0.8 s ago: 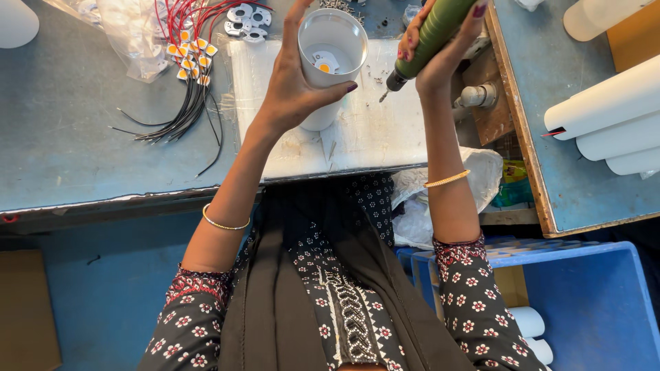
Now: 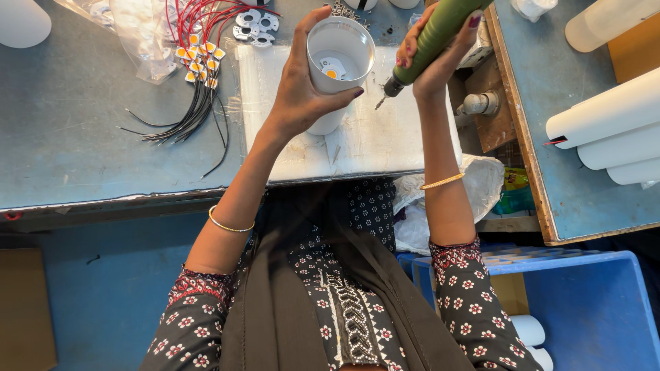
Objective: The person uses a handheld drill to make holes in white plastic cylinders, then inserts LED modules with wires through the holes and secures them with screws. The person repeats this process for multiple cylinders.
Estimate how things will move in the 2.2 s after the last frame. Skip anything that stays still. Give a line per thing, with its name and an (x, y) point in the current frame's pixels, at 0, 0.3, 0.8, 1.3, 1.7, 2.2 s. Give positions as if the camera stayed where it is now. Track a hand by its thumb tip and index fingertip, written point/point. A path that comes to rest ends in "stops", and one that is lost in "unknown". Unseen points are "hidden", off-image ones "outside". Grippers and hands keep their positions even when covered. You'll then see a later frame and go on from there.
white plastic cylinder housing with LED module: (338, 64) (342, 72) (357, 116) (340, 93) (349, 90) (369, 113)
green electric screwdriver: (429, 41) (463, 34) (532, 76) (475, 20) (466, 14) (446, 57)
left hand: (359, 94)/(323, 16) (372, 101)/(321, 23) (385, 145)/(351, 88) (374, 126)/(332, 74) (337, 84)/(328, 77) (344, 108)/(358, 94)
right hand: (479, 27)/(425, 26) (530, 19)/(451, 21) outside outside outside (491, 22)/(497, 39)

